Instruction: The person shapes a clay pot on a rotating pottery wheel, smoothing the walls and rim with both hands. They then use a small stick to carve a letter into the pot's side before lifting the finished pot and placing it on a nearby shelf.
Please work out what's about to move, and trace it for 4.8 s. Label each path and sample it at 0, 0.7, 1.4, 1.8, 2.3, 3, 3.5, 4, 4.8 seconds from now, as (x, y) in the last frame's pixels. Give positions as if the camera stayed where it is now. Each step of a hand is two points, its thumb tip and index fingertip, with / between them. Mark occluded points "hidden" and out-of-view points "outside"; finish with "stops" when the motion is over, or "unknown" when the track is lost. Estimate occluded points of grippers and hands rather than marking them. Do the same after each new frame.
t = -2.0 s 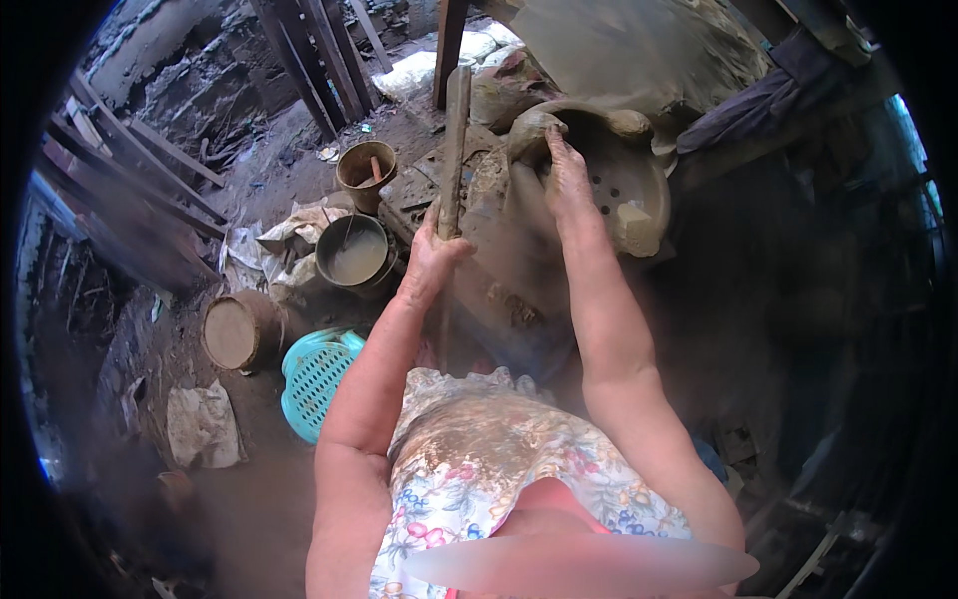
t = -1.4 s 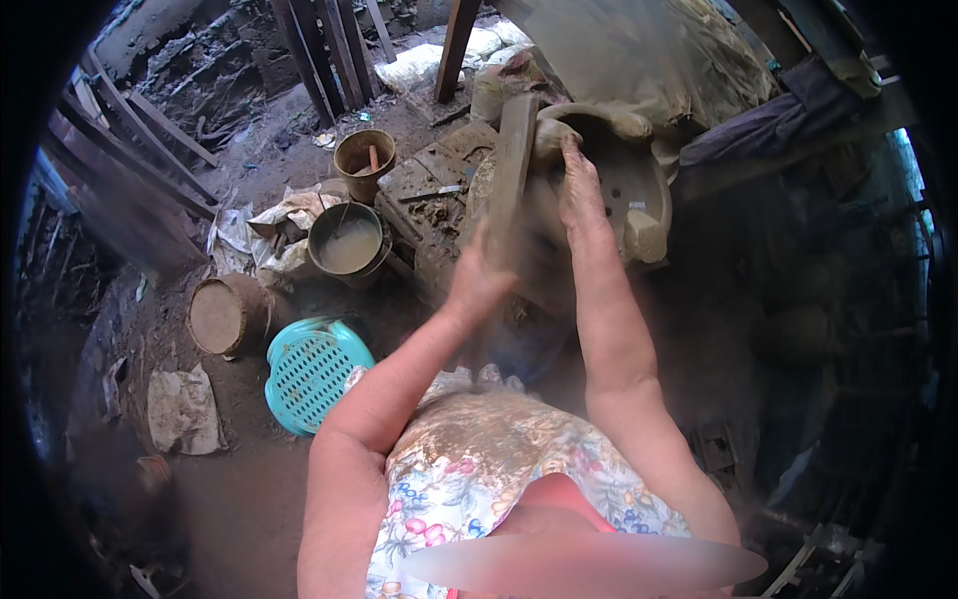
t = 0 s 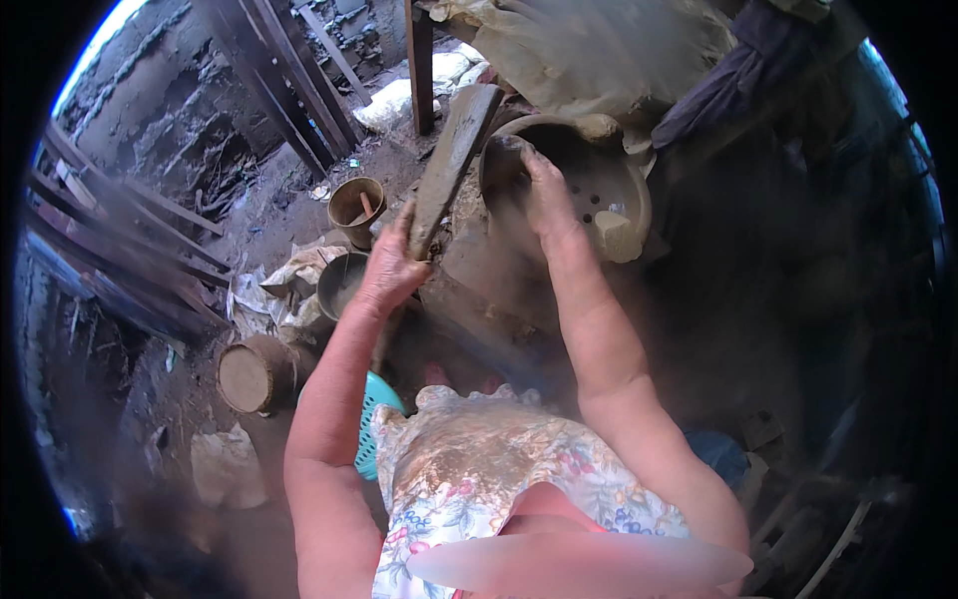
long muddy wooden paddle: (430, 213) (433, 169) (433, 167) (435, 126) (449, 127) (324, 287) (343, 316) (343, 332) (484, 246)
clay-covered square turntable board: (506, 262) (506, 262) (506, 262) (506, 262) (506, 262) (532, 281) (526, 267) (508, 254) (517, 261)
left hand: (424, 261)/(413, 196) (398, 214)/(422, 153) (393, 206)/(419, 150) (370, 135)/(433, 95) (376, 124)/(444, 92) (309, 324)/(306, 287) (337, 334)/(329, 326) (348, 361)/(334, 344) (506, 293)/(464, 245)
right hand: (532, 140)/(510, 143) (555, 162)/(504, 147) (572, 158)/(514, 143) (571, 182)/(515, 162) (573, 184)/(521, 159) (533, 215)/(533, 194) (603, 178)/(558, 196) (614, 151)/(589, 146) (517, 157)/(513, 151)

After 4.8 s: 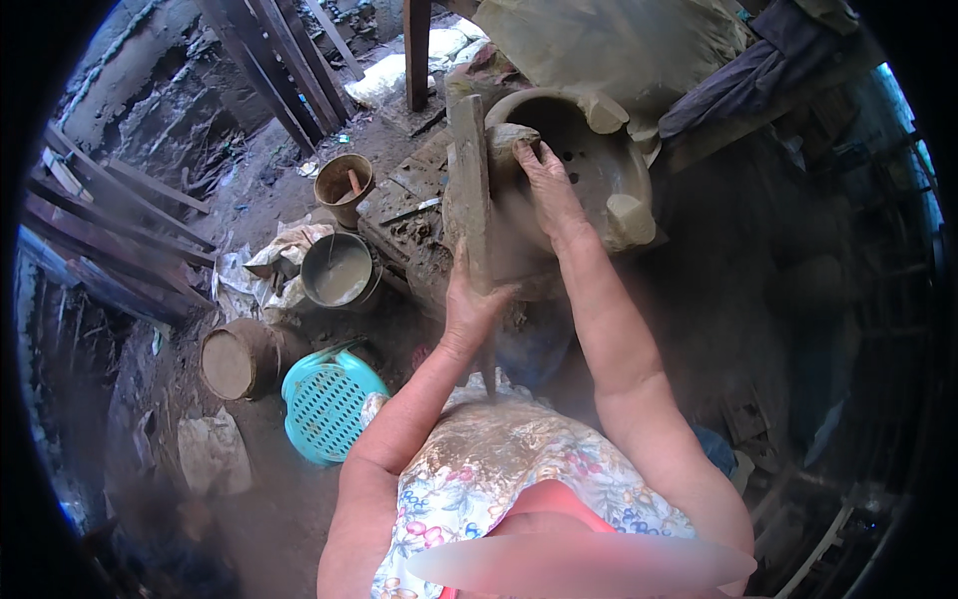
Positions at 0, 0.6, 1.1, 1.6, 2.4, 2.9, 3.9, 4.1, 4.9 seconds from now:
long muddy wooden paddle: (476, 232) (470, 221) (441, 228) (445, 195) (450, 213) (433, 166) (451, 158) (442, 153) (458, 89)
left hand: (498, 282)/(455, 231) (497, 271)/(457, 218) (457, 266)/(436, 214) (466, 247)/(443, 187) (468, 254)/(441, 206) (400, 204)/(415, 134) (403, 197)/(433, 130) (399, 198)/(419, 132) (377, 109)/(446, 71)
right hand: (518, 139)/(512, 132) (516, 123)/(514, 119) (514, 123)/(521, 124) (513, 120)/(521, 121) (518, 118)/(525, 121) (577, 132)/(523, 115) (579, 132)/(523, 121) (575, 131)/(525, 125) (576, 156)/(521, 133)

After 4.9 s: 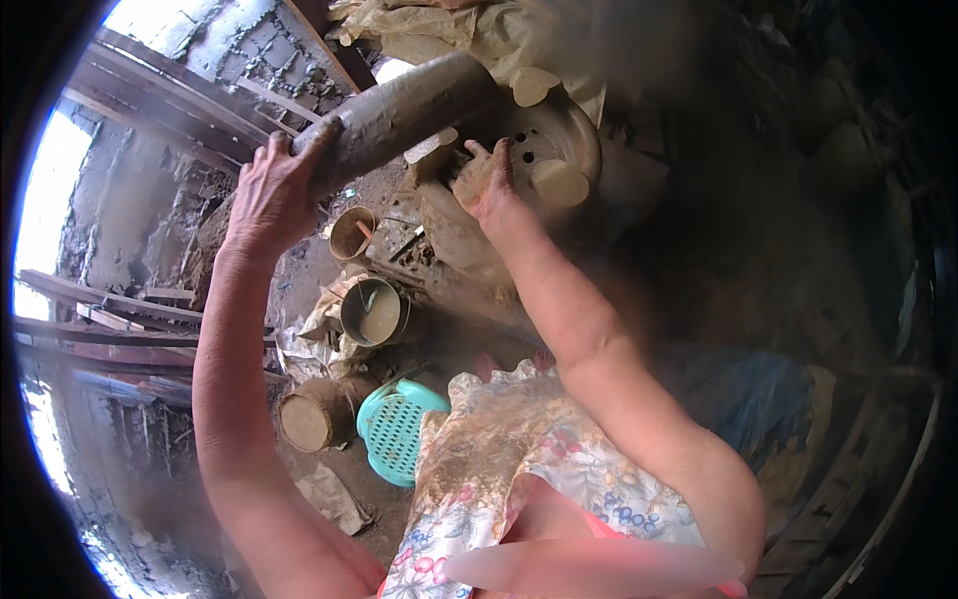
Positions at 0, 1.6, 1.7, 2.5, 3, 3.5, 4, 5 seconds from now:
long muddy wooden paddle: (356, 141) (325, 260) (328, 268) (389, 240) (384, 238) (380, 244) stops
clay stove pot with three lugs and holes: (515, 159) (515, 159) (509, 156) (492, 156) (492, 157) (538, 164) (535, 168) (532, 170)
clay-covered square turntable board: (473, 249) (473, 249) (473, 249) (461, 239) (453, 238) (529, 261) (537, 267) (539, 267)
left hand: (302, 191)/(336, 135) (342, 290)/(316, 258) (347, 298)/(320, 270) (405, 265)/(384, 235) (401, 246)/(385, 214) (476, 239)/(451, 185) (470, 251)/(466, 192) (473, 254)/(475, 196)
right hand: (512, 133)/(460, 135) (506, 128)/(462, 137) (505, 128)/(461, 138) (482, 164)/(491, 151) (499, 173)/(508, 142) (617, 191)/(610, 186) (568, 194)/(575, 191) (567, 196)/(575, 194)

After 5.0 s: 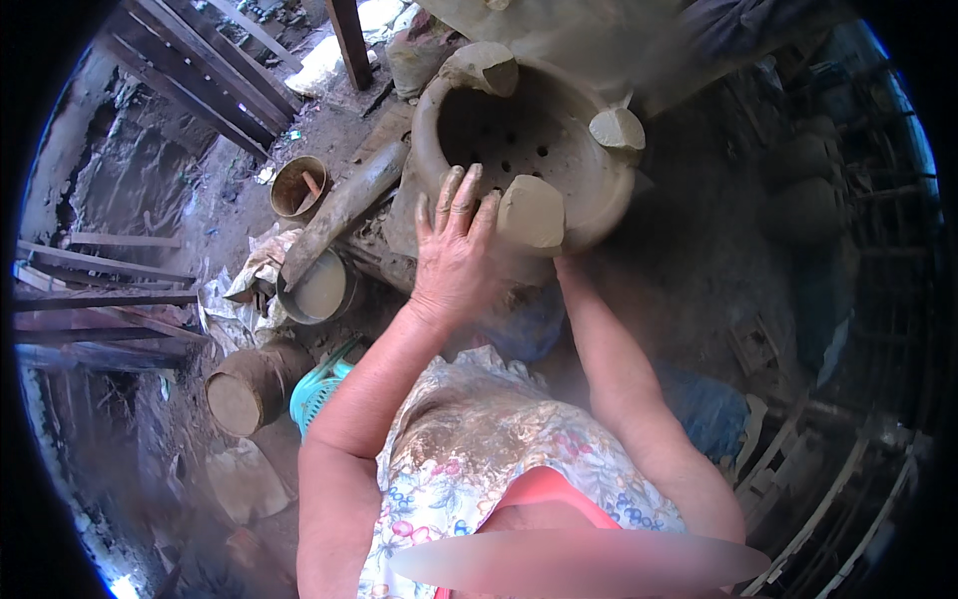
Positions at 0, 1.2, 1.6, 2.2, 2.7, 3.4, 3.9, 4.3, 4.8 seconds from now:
clay-covered square turntable board: (509, 261) (507, 261) (508, 257) (497, 253) (492, 255) (499, 261) (497, 262) (487, 263) (488, 265)
left hand: (471, 256)/(491, 190) (451, 231)/(458, 179) (462, 241)/(453, 188) (429, 188)/(430, 176) (411, 237)/(400, 216) (500, 188)/(429, 183) (491, 219)/(438, 179) (413, 231)/(469, 182) (439, 251)/(488, 202)
right hand: (558, 194)/(561, 191) (559, 204)/(562, 201) (570, 227)/(573, 223) (564, 228)/(562, 223) (566, 224)/(557, 219) (551, 241)/(557, 244) (558, 238)/(562, 236) (560, 232)/(559, 231) (561, 227)/(559, 227)

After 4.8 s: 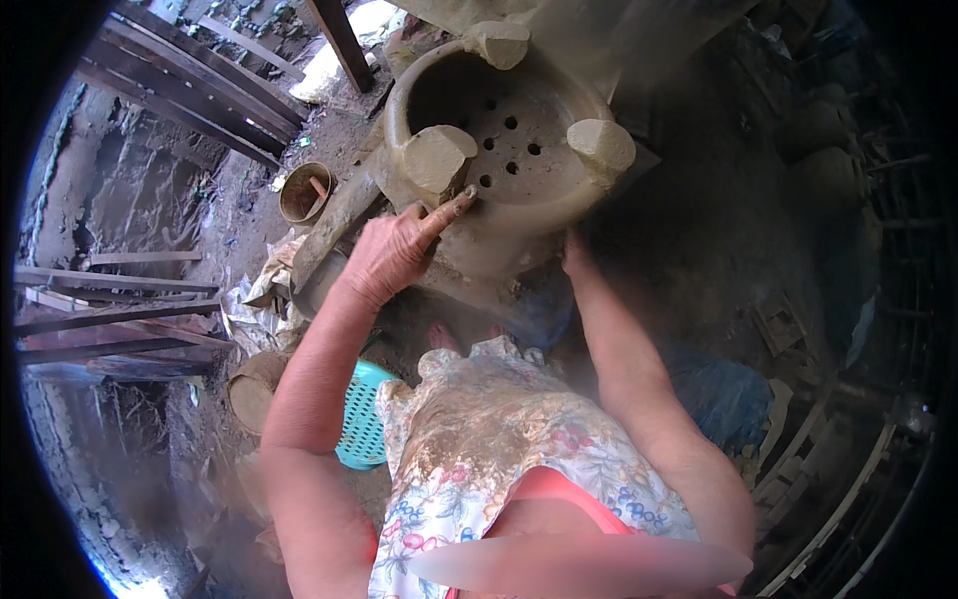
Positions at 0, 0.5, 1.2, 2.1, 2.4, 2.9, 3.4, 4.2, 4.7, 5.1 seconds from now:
clay-covered square turntable board: (497, 255) (498, 253) (501, 237) (507, 254) (501, 254) (496, 268) (488, 268) (476, 249) (490, 246) (497, 249)
left hand: (425, 242)/(465, 189) (443, 246)/(467, 186) (492, 257)/(502, 236) (513, 139)/(483, 84) (433, 110)/(402, 85) (419, 122)/(408, 90) (391, 80)/(408, 71) (453, 158)/(455, 136) (465, 225)/(453, 187) (448, 263)/(435, 212)
right hand: (565, 210)/(566, 211) (567, 213)/(562, 211) (562, 214)/(558, 214) (572, 229)/(572, 229) (573, 229)/(573, 229) (580, 217)/(580, 217) (583, 210)/(583, 208) (569, 203)/(586, 193) (565, 206)/(581, 197) (584, 208)/(575, 205)

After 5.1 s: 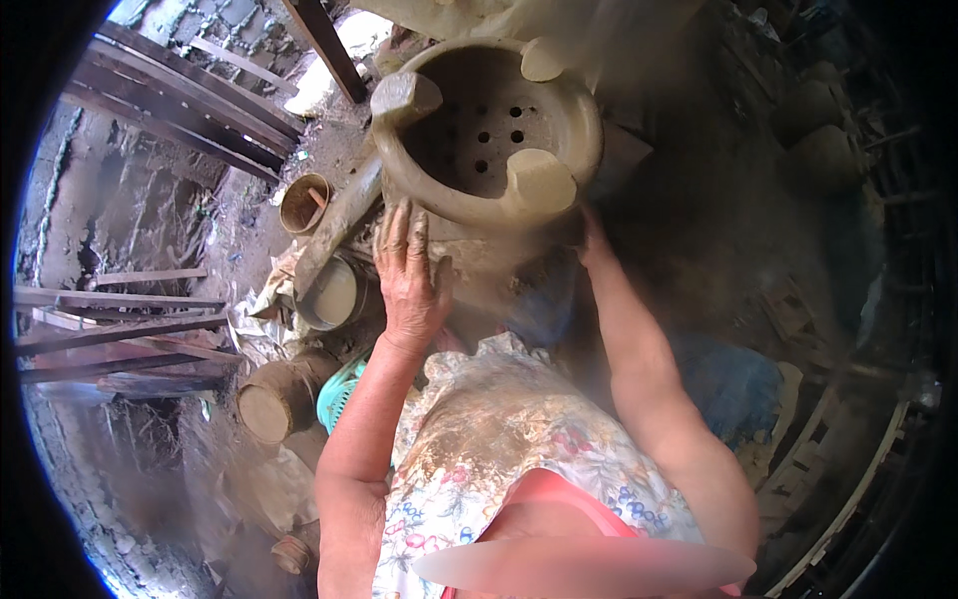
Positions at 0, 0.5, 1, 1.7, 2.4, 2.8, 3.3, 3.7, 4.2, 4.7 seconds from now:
left hand: (441, 260)/(424, 211) (485, 249)/(470, 182) (457, 240)/(469, 174) (450, 240)/(446, 180) (428, 237)/(401, 193) (435, 216)/(433, 216) (419, 210)/(396, 186) (435, 164)/(390, 182) (458, 240)/(420, 195) (417, 242)/(449, 185)
right hand: (578, 201)/(570, 199) (556, 218)/(562, 218) (556, 216)/(563, 214) (553, 222)/(558, 223) (547, 232)/(548, 229) (557, 221)/(554, 218) (554, 223)/(559, 212) (536, 241)/(539, 234) (540, 241)/(544, 232) (562, 210)/(564, 205)

